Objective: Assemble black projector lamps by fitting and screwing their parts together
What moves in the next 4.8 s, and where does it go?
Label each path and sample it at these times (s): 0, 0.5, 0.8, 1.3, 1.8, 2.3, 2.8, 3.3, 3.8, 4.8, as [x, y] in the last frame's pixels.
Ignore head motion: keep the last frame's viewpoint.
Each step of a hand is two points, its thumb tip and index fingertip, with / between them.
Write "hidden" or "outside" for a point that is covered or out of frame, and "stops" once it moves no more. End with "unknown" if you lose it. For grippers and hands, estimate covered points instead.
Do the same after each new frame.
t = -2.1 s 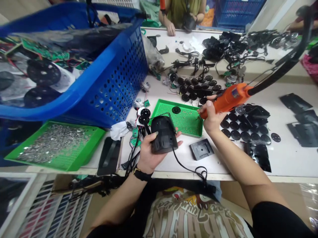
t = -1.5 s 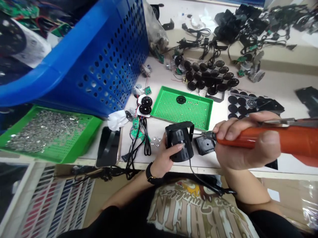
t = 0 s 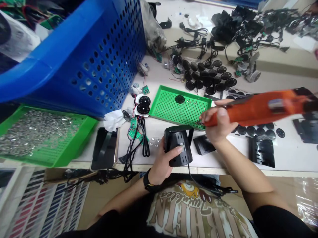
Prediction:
black projector lamp with bracket and cord: [178, 145] [179, 145] [183, 148] [185, 152] [186, 154] [184, 151] [185, 153] [187, 158] stops
orange electric screwdriver: [253, 110] [249, 138] [246, 150] [240, 154] [244, 148] [248, 160] [256, 166] [253, 171] [259, 175] [259, 185]
left hand: [182, 146]/[175, 137] [185, 147]/[176, 136] [191, 150]/[180, 137] [194, 154]/[184, 139] [190, 149]/[185, 140] [185, 150]/[182, 137] [184, 152]/[181, 138] [186, 150]/[187, 144] [186, 149]/[188, 144] [183, 147]/[187, 148]
right hand: [222, 109]/[220, 106] [285, 129]/[264, 111] [269, 151]/[251, 130] [237, 147]/[230, 145] [221, 141]/[214, 133] [261, 157]/[238, 142] [290, 171]/[269, 144] [282, 180]/[259, 154] [291, 182]/[266, 156] [267, 189]/[255, 164]

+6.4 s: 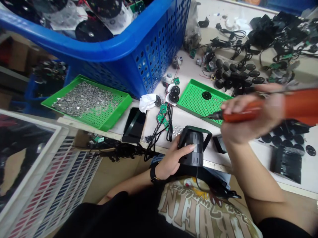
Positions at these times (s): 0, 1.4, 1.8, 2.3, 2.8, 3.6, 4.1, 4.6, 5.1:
black projector lamp with bracket and cord: [193, 146] [208, 152] [209, 153] [210, 155] [212, 159] [208, 162] [219, 175] [217, 172] [217, 171]
orange electric screwdriver: [268, 109] [293, 150] [301, 157] [310, 171] [317, 178] outside outside [313, 149] [315, 147]
left hand: [194, 145]/[191, 136] [214, 153]/[207, 140] [207, 142]/[207, 141] [205, 139]/[209, 142] [207, 142]/[206, 142] [210, 175]/[208, 144] [211, 211]/[224, 153] [215, 196]/[225, 151] [217, 194]/[225, 152]
right hand: [276, 101]/[265, 95] outside/[304, 128] outside/[301, 134] [299, 161]/[294, 143] outside/[313, 155] outside outside outside/[306, 126] [317, 135]/[294, 127]

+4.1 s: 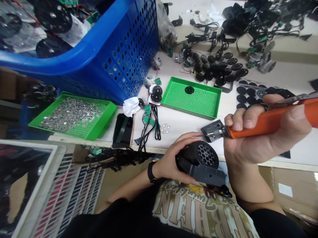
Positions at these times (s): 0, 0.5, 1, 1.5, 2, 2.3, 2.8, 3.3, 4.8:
black projector lamp with bracket and cord: [200, 162] [201, 160] [202, 160] [203, 161] [204, 161] [203, 161] [202, 156] [200, 143] [207, 148]
orange electric screwdriver: [271, 122] [261, 119] [262, 117] [273, 116] [275, 116] [276, 118] [299, 112] [294, 131] [267, 140]
left hand: [195, 197]/[203, 141] [202, 184]/[205, 139] [204, 182]/[207, 140] [204, 178]/[208, 141] [205, 178]/[210, 141] [205, 178]/[210, 140] [205, 169]/[201, 136] [206, 142]/[196, 130] [216, 151]/[205, 131]
right hand: [301, 107]/[269, 100] [274, 103]/[254, 100] [260, 105]/[246, 103] [268, 105]/[251, 103] [274, 108]/[254, 104] [275, 109]/[255, 104] outside/[314, 88] outside/[300, 106] [272, 138]/[257, 127]

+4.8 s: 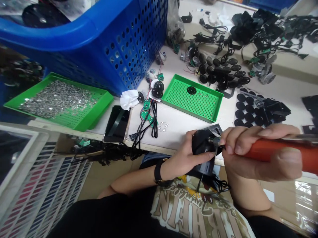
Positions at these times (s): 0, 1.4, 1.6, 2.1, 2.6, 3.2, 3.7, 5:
black projector lamp with bracket and cord: [205, 151] [226, 150] [224, 150] [211, 147] [198, 141] [195, 140] [194, 141] [250, 169]
orange electric screwdriver: [273, 151] outside outside outside [301, 80] [304, 155] [305, 161] outside
left hand: [214, 155]/[204, 134] [213, 151]/[205, 132] [209, 147]/[205, 133] [192, 134]/[206, 137] [186, 136]/[198, 134] [183, 134]/[197, 137] [183, 132]/[197, 137] [212, 155]/[206, 136]
right hand: [280, 149]/[265, 137] [239, 135]/[229, 126] [235, 138]/[227, 126] [223, 138]/[214, 129] [250, 93]/[269, 82] [297, 148]/[313, 132] [291, 151]/[315, 143] [240, 176]/[243, 150]

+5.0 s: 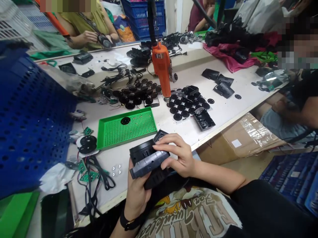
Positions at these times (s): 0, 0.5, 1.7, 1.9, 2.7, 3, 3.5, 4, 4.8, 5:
black projector lamp with bracket and cord: [151, 162] [160, 179] [166, 155] [167, 147] [184, 140] [247, 107] [251, 93] [255, 81] hidden hidden
black lamp housing half-shell: [204, 119] [204, 119] [204, 119] [204, 119] [204, 119] [204, 119] [204, 119] [204, 119] [199, 119] [194, 121]
left hand: [151, 164]/[144, 153] [166, 169]/[157, 153] [163, 159]/[165, 148] [172, 160]/[164, 151] [169, 159]/[167, 157] [157, 157]/[154, 155] [159, 152]/[157, 153] [163, 151]/[161, 153] [181, 141]/[179, 138] [195, 125]/[190, 126]
right hand: [159, 169]/[151, 148] [169, 161]/[163, 161] [176, 170]/[180, 142] [185, 156]/[183, 141] [199, 134]/[199, 128] [256, 100]/[252, 98] unknown

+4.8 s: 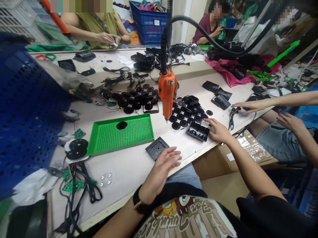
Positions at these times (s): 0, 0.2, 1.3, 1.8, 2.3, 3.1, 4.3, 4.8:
black lamp housing half-shell: [198, 131] [193, 133] [129, 173] [113, 175] [113, 175] [113, 175] hidden hidden
black perforated disc: [122, 125] [122, 125] [122, 125] [122, 125] [121, 126] [144, 132] [143, 151] [129, 164]
white LED module with power cord: [205, 124] [203, 127] [170, 147] [160, 147] stops
left hand: [179, 154]/[177, 150] [194, 137]/[188, 137] [128, 174]/[114, 163] [162, 152]/[160, 142] [119, 130]/[117, 129] [138, 129]/[131, 128] [146, 155]/[139, 143] [130, 167]/[119, 156]
right hand: [210, 130]/[203, 120] [205, 133]/[201, 125] [176, 146]/[170, 145] [168, 142]/[163, 147] [169, 139]/[166, 135] [153, 136]/[153, 135] [135, 146]/[143, 155] [143, 141]/[154, 128]

